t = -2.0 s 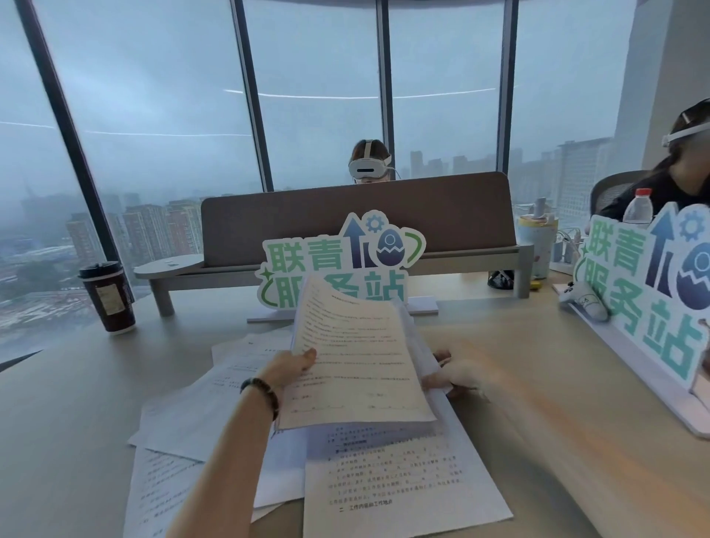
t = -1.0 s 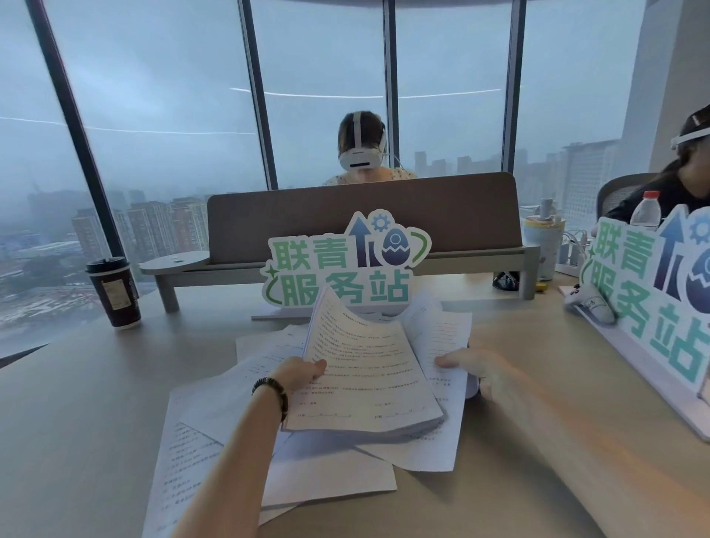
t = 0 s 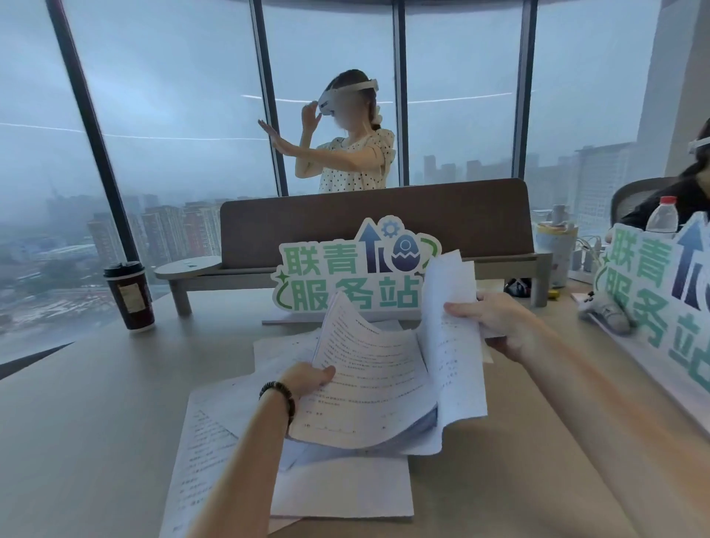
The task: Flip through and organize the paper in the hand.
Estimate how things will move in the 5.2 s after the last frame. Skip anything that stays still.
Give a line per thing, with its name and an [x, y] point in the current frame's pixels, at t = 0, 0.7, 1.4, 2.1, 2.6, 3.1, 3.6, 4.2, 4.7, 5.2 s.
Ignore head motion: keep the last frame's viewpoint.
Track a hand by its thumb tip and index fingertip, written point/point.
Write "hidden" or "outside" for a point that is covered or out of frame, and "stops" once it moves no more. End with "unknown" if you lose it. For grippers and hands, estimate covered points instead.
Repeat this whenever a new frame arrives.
stack of printed papers: [364, 383] [336, 350] [339, 343] [378, 351] [379, 349] [379, 346] [397, 349] [410, 345] [408, 307] [406, 311]
loose printed sheets: [453, 344] [427, 357] [421, 340] [402, 354] [401, 352] [405, 350] [419, 350] [413, 343] hidden hidden
left hand: [336, 367]/[327, 382] [351, 332]/[356, 344] [355, 339]/[363, 350] [353, 352]/[355, 351] [349, 349]/[351, 346] [348, 346]/[350, 344] [359, 344]/[367, 344] [372, 350]/[378, 348] [375, 340]/[378, 335] [374, 341]/[381, 335]
right hand: [442, 311]/[446, 310] [470, 317]/[454, 300] [468, 326]/[476, 340] [456, 358]/[457, 352] [454, 343]/[473, 365] [452, 342]/[459, 362] [465, 336]/[460, 342] [455, 336]/[453, 317] [446, 313]/[460, 290] [441, 290]/[481, 250]

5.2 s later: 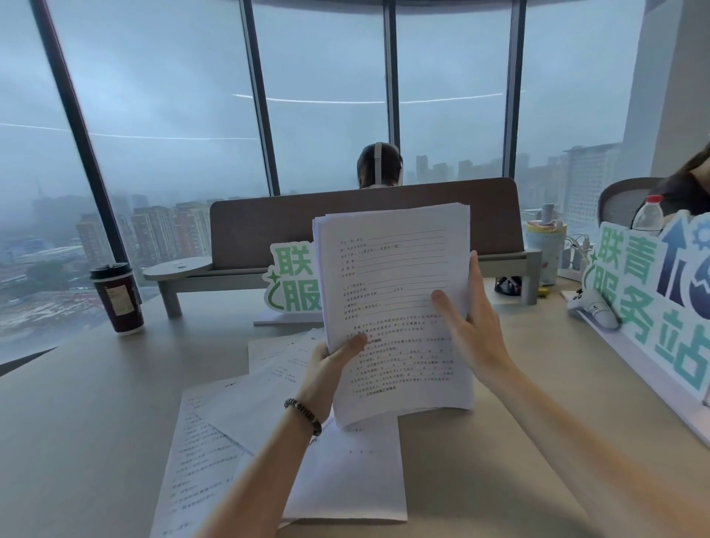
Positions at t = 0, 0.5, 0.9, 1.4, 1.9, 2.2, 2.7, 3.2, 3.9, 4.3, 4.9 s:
stack of printed papers: [397, 311] [400, 322] [359, 354] [372, 385] [337, 382] [352, 380] [347, 368] [362, 381] [354, 371] [357, 378] [339, 368]
loose white sheets: [335, 460] [335, 460] [335, 460] [346, 479] [369, 468] [379, 467] [427, 441] [446, 439] [449, 424] [456, 389] [454, 341]
left hand: [365, 341]/[373, 335] [360, 333]/[368, 344] [322, 350]/[320, 359] [337, 372]/[329, 386] [302, 370]/[292, 383] [317, 369]/[306, 381] [312, 358]/[303, 375] [328, 368]/[318, 382] [317, 366]/[317, 378] [324, 367]/[315, 382] [335, 356]/[335, 366]
right hand: [432, 289]/[472, 249] [434, 315]/[440, 301] [437, 329]/[430, 344] [427, 347]/[429, 353] [448, 377]/[450, 375] [445, 381]/[443, 375] [443, 360]/[450, 365] [438, 366]/[447, 359] [447, 362]/[451, 360] [439, 319]/[455, 330] [460, 255]/[435, 266]

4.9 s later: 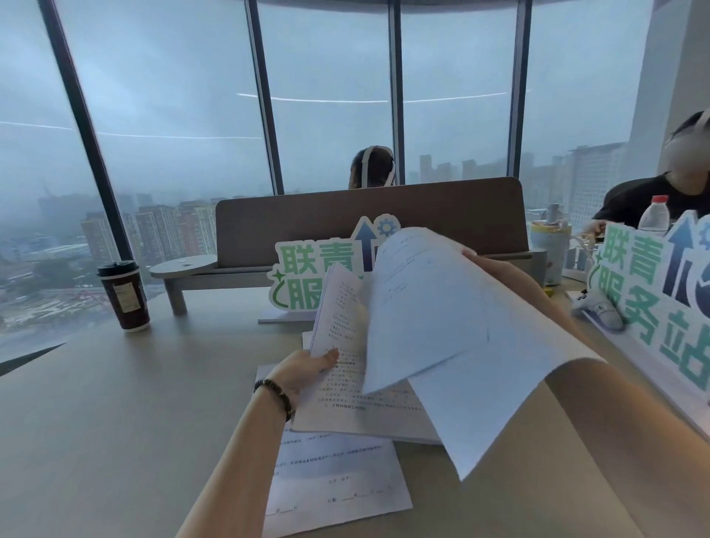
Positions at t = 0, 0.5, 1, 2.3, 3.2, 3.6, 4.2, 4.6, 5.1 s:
stack of printed papers: [344, 366] [333, 377] [336, 375] [393, 361] [399, 306] [402, 309] [399, 315] [401, 316] [389, 325]
loose white sheets: [460, 338] [426, 363] [417, 373] [407, 364] hidden hidden hidden hidden hidden
left hand: [339, 353]/[340, 364] [339, 336]/[350, 345] [369, 369]/[366, 367] [367, 353]/[368, 356] [367, 337]/[370, 330] [368, 336]/[373, 330] [369, 338]/[379, 329] [370, 338]/[377, 334] [350, 330]/[355, 334]
right hand: [465, 254]/[440, 265] [453, 329]/[458, 335] [466, 336]/[468, 341] [444, 333]/[442, 327] [439, 299]/[450, 284] [421, 235]/[475, 163] [374, 248]/[375, 206] [433, 266]/[479, 242] [433, 316]/[427, 311]

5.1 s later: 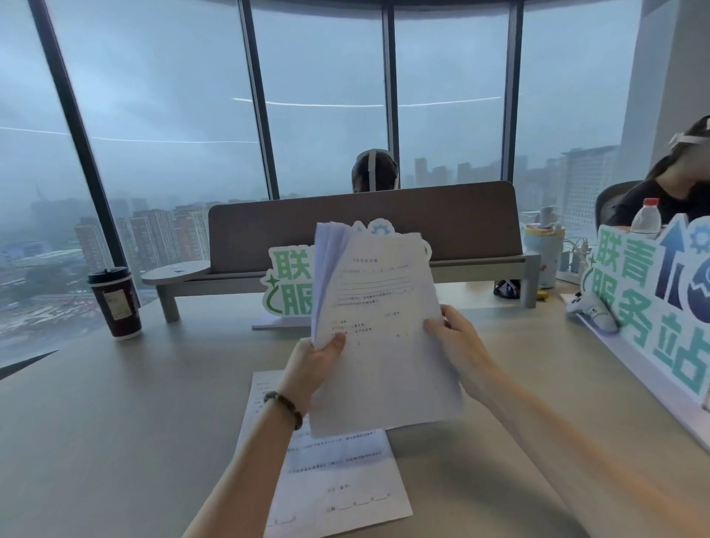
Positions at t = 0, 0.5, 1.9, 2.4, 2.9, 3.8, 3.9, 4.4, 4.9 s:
stack of printed papers: [383, 331] [337, 376] [337, 359] [334, 356] [348, 363] [369, 384] [367, 384] [381, 357] [384, 305]
loose printed sheets with signature lines: [331, 466] [331, 466] [369, 443] [400, 395] [429, 377] [393, 319] [396, 341] [381, 350] hidden
left hand: [344, 336]/[348, 341] [305, 369]/[303, 386] [311, 359]/[312, 365] [306, 358]/[308, 358] [318, 359]/[324, 362] [332, 357]/[339, 372] [328, 345]/[341, 361] [349, 356]/[354, 358] [350, 339]/[357, 337]
right hand: [427, 322]/[420, 317] [416, 343]/[413, 345] [410, 414]/[408, 381] [430, 374]/[430, 364] [443, 371]/[443, 373] [443, 306]/[441, 304] [447, 332]/[451, 328] [419, 360]/[413, 363] [427, 324]/[433, 305]

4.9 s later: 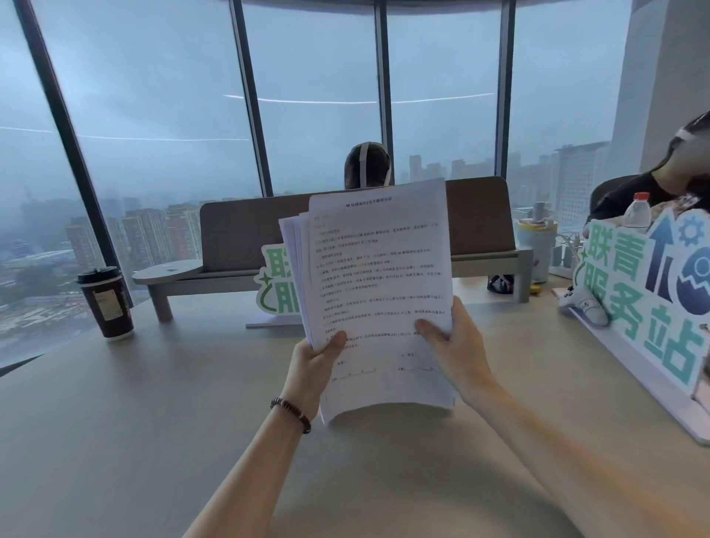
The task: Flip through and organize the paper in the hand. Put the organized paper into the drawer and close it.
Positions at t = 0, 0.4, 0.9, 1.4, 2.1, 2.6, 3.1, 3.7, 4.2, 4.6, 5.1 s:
stack of printed papers: [377, 302] [376, 306] [377, 309] [388, 322] [399, 329] [393, 318] [378, 322] [372, 321] [368, 323] [381, 324] [406, 329]
left hand: [344, 336]/[350, 334] [351, 347]/[353, 342] [354, 360]/[358, 352] [356, 358]/[361, 350] [338, 323]/[362, 322] [364, 350]/[360, 341] [321, 332]/[321, 329] [322, 332]/[322, 323] [320, 335]/[319, 337] [354, 348]/[354, 344] [306, 315]/[344, 326]
right hand: [420, 319]/[427, 301] [417, 329]/[431, 300] [427, 311]/[428, 301] [428, 309]/[425, 305] [441, 331]/[448, 330] [426, 325]/[433, 318] [445, 331]/[443, 316] [442, 329]/[442, 314] [438, 345]/[436, 331] [425, 337]/[419, 333] [448, 325]/[446, 311]

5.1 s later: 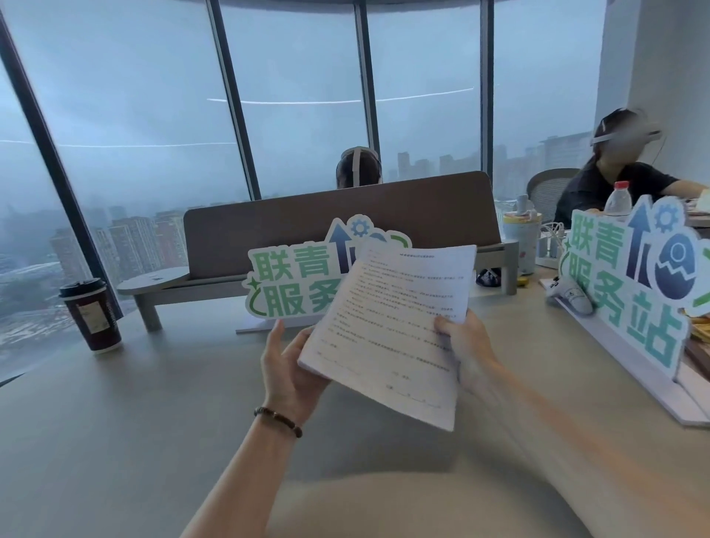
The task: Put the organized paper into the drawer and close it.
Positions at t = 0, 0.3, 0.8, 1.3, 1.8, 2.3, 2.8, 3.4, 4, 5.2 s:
stack of printed papers: [394, 327] [384, 348] [364, 309] [364, 307] [361, 315] [344, 294] [308, 308] [201, 369] outside outside
left hand: [293, 318]/[332, 327] [346, 358]/[350, 347] [344, 334]/[345, 328] [341, 337]/[344, 332] [335, 339]/[340, 333] [235, 298]/[288, 295] [276, 343]/[273, 337] [125, 394]/[127, 385] outside unknown
right hand: [436, 321]/[433, 307] [419, 322]/[416, 310] [395, 317]/[393, 309] [395, 322]/[392, 325] [393, 318]/[390, 326] [368, 295]/[370, 291] [329, 310]/[328, 308] [290, 338]/[286, 321] [122, 426]/[101, 429] outside

